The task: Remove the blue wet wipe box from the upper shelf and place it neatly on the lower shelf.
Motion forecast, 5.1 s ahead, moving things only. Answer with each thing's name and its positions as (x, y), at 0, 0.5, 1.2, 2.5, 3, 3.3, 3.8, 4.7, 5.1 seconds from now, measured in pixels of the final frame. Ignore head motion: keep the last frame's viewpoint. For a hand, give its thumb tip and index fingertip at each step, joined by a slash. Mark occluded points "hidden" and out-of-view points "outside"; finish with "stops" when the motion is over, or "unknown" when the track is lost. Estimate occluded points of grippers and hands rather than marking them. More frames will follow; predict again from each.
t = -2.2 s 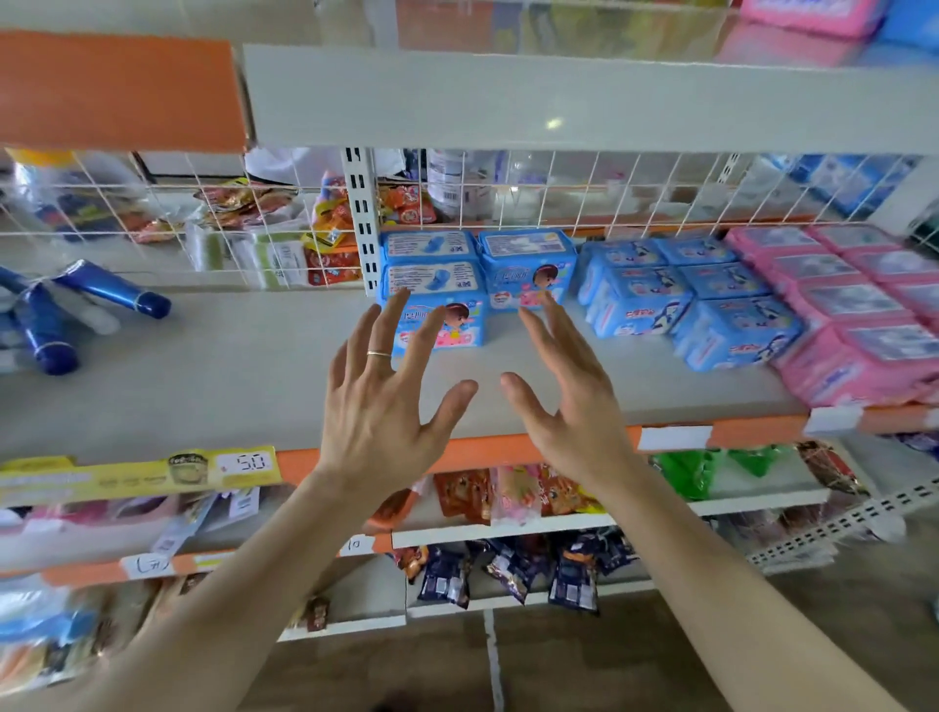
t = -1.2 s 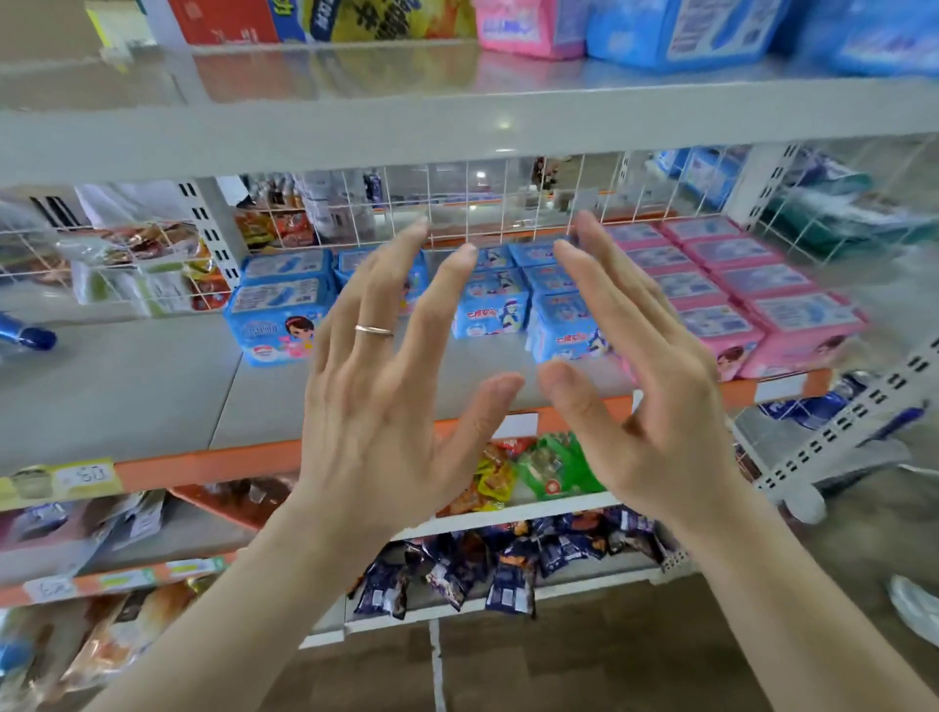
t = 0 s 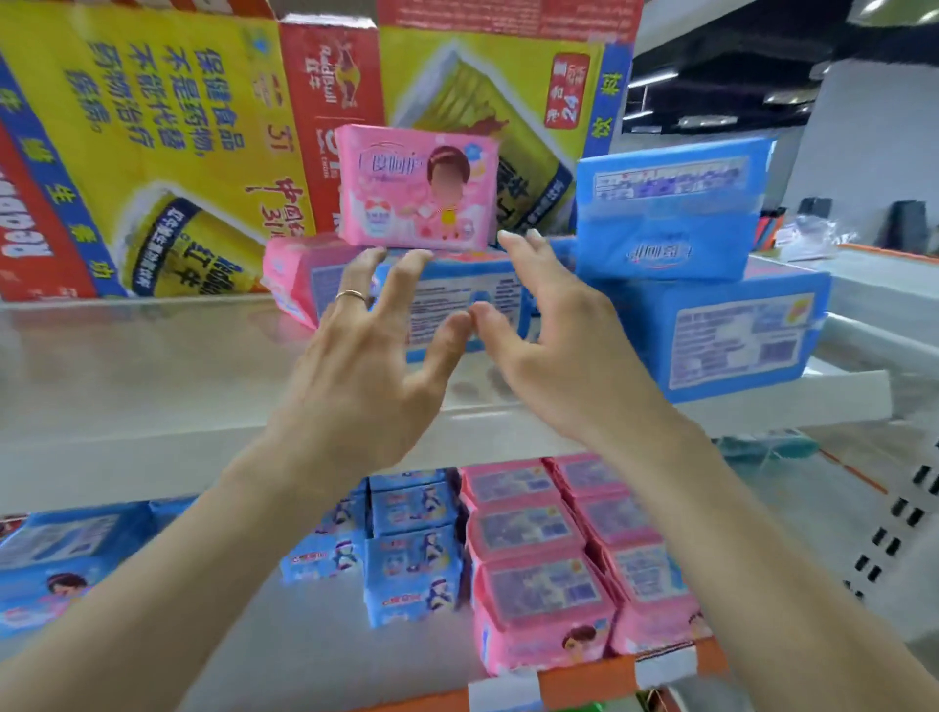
blue wipe pack with cartoon girl: (452, 302) (423, 302) (385, 337) (200, 651) (227, 693) outside (106, 690) (202, 603) (197, 573)
left hand: (467, 309)/(427, 249) (404, 276)/(393, 257) (100, 281)/(208, 349) outside outside outside outside (117, 654)/(102, 596) (128, 621)/(125, 606)
right hand: (471, 306)/(503, 223) (429, 287)/(458, 252) (391, 338)/(444, 255) outside/(215, 650) outside/(281, 657) outside/(233, 673) outside/(140, 663) (215, 639)/(229, 590) (180, 610)/(222, 559)

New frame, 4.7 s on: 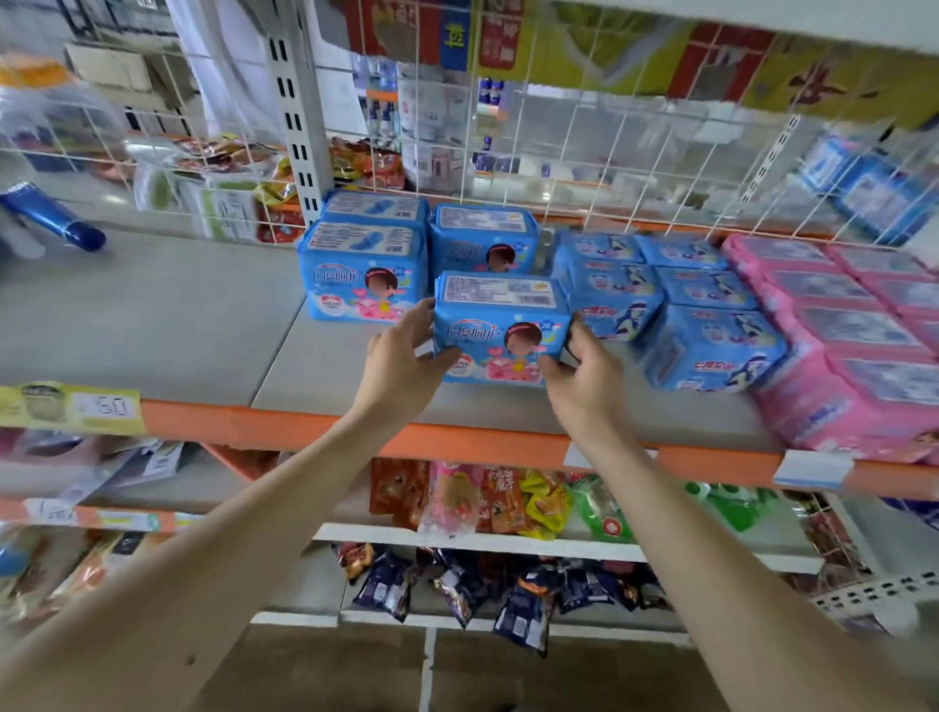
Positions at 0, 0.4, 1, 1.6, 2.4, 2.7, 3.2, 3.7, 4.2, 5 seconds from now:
blue wipe pack with cartoon girl: (500, 329) (491, 304) (487, 285) (484, 282) (479, 280) (472, 273) stops
left hand: (453, 347)/(426, 296) (445, 326)/(437, 313) (442, 302)/(425, 321) (327, 280)/(281, 257) (350, 281)/(322, 232) (386, 296)/(371, 258) (374, 300)/(368, 251) (412, 328)/(398, 254) (391, 364)/(374, 291) (417, 419)/(400, 324)
right hand: (543, 356)/(551, 317) (504, 325)/(531, 289) (503, 301)/(524, 273) (501, 303)/(525, 278) (485, 300)/(546, 262) (494, 308)/(522, 252) (486, 300)/(510, 253) (474, 307)/(514, 252) (431, 346)/(466, 288) (457, 409)/(507, 322)

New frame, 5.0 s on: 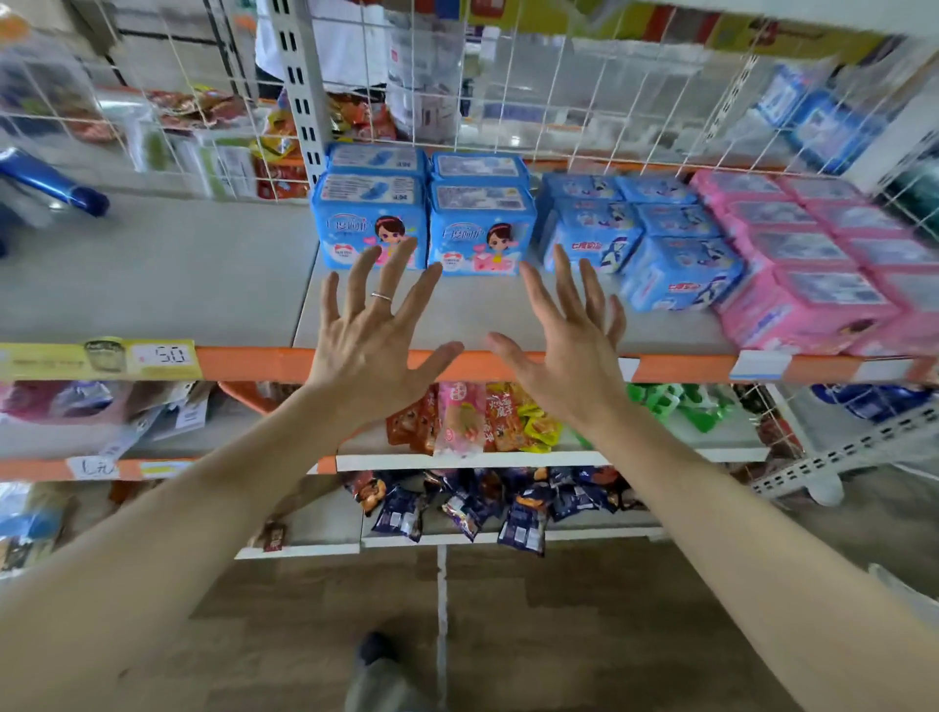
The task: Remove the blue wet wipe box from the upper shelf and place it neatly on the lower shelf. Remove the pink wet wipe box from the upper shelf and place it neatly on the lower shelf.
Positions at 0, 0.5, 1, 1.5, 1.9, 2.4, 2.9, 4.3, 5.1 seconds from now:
pink wipe pack with cartoon girl: outside outside outside outside outside outside outside (497, 307) (671, 297)
left hand: (455, 340)/(430, 263) (738, 400)/(695, 276) outside outside outside outside outside (542, 308)/(526, 328) (819, 299)/(784, 280)
right hand: (488, 328)/(522, 256) (810, 375)/(833, 259) outside outside outside outside outside (608, 316)/(611, 262) (889, 306)/(873, 261)

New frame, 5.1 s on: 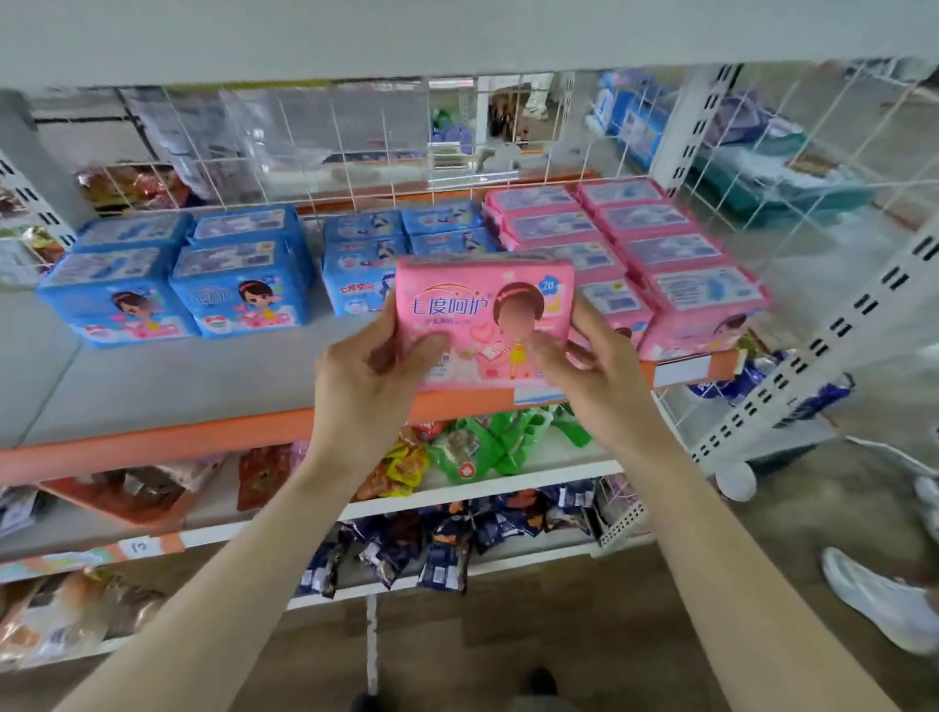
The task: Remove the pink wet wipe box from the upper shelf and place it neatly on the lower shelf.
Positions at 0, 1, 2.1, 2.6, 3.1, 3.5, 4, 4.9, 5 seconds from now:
pink wipe pack with cartoon girl: (484, 321) (633, 241) (641, 173) (633, 160) (648, 158) (646, 157) (666, 162) stops
left hand: (442, 338)/(430, 319) (598, 263)/(592, 207) (603, 203)/(597, 181) (604, 189)/(594, 171) (625, 179)/(601, 175) (625, 177)/(598, 173) (636, 226)/(612, 178) (748, 339)/(690, 245) (782, 348)/(715, 241)
right hand: (522, 333)/(524, 285) (669, 261)/(682, 230) (661, 187)/(667, 168) (658, 171)/(658, 163) (674, 167)/(682, 164) (674, 170)/(681, 166) (641, 202)/(658, 159) (786, 298)/(795, 212) (851, 304)/(848, 201)

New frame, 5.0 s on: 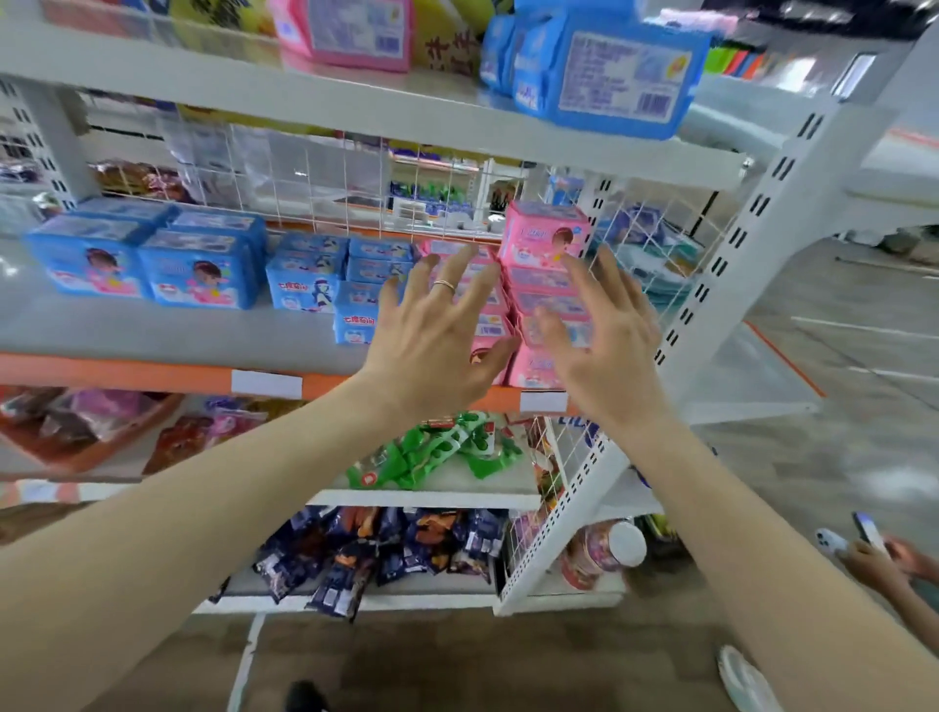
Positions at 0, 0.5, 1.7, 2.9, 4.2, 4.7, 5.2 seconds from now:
blue wipe pack with cartoon girl: (580, 6) (580, 6) outside outside (235, 275) (236, 303) (255, 320)
left hand: (515, 335)/(490, 262) (491, 269)/(464, 168) (597, 0)/outside outside (36, 214)/(90, 248) (29, 244)/(99, 294) (94, 278)/(125, 302)
right hand: (540, 303)/(564, 248) (529, 231)/(573, 156) (634, 26)/outside (563, 1)/outside (236, 246)/(214, 312) (215, 258)/(209, 327) (259, 297)/(221, 332)

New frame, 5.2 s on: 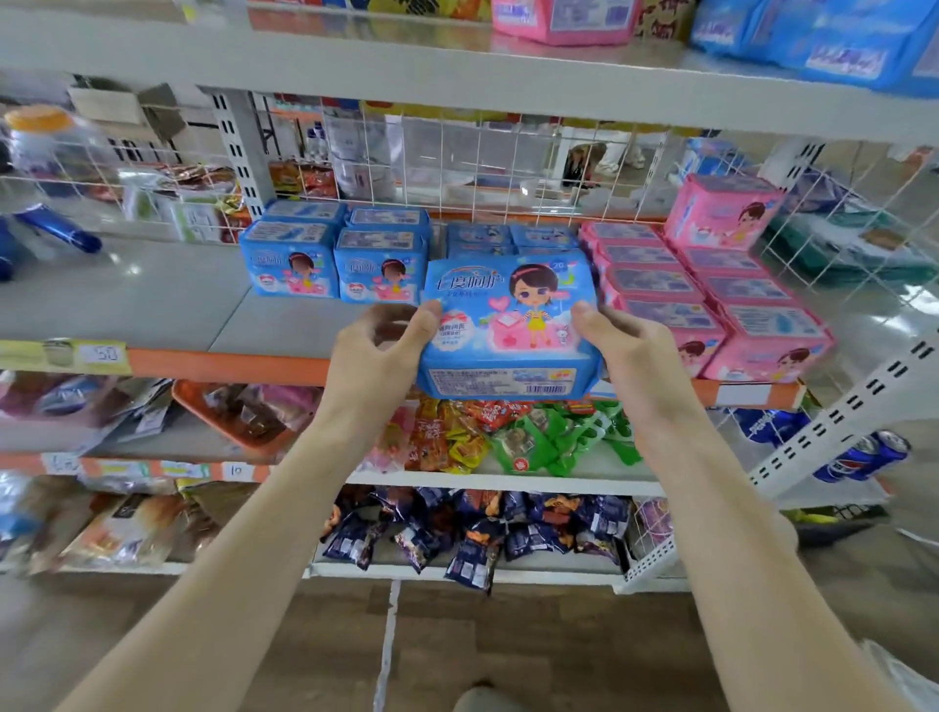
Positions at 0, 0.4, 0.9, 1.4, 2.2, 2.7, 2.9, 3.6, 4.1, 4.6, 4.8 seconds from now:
blue wipe pack with cartoon girl: (509, 324) (471, 271) (401, 279) (288, 265) (254, 278) (274, 292) (277, 294) (281, 282) (277, 280) (289, 281) (288, 281)
left hand: (439, 299)/(428, 316) (407, 267)/(390, 267) (356, 287)/(333, 257) (260, 289)/(245, 256) (226, 304)/(224, 279) (246, 317)/(242, 286) (250, 320)/(244, 289) (257, 302)/(246, 271) (273, 303)/(244, 265) (279, 301)/(256, 277) (279, 303)/(254, 274)
right hand: (574, 309)/(568, 350) (526, 272)/(509, 264) (452, 283)/(439, 260) (345, 287)/(337, 253) (275, 286)/(294, 259) (291, 307)/(318, 273) (296, 312)/(322, 277) (302, 297)/(324, 264) (282, 310)/(324, 274) (301, 306)/(326, 287) (301, 306)/(326, 287)

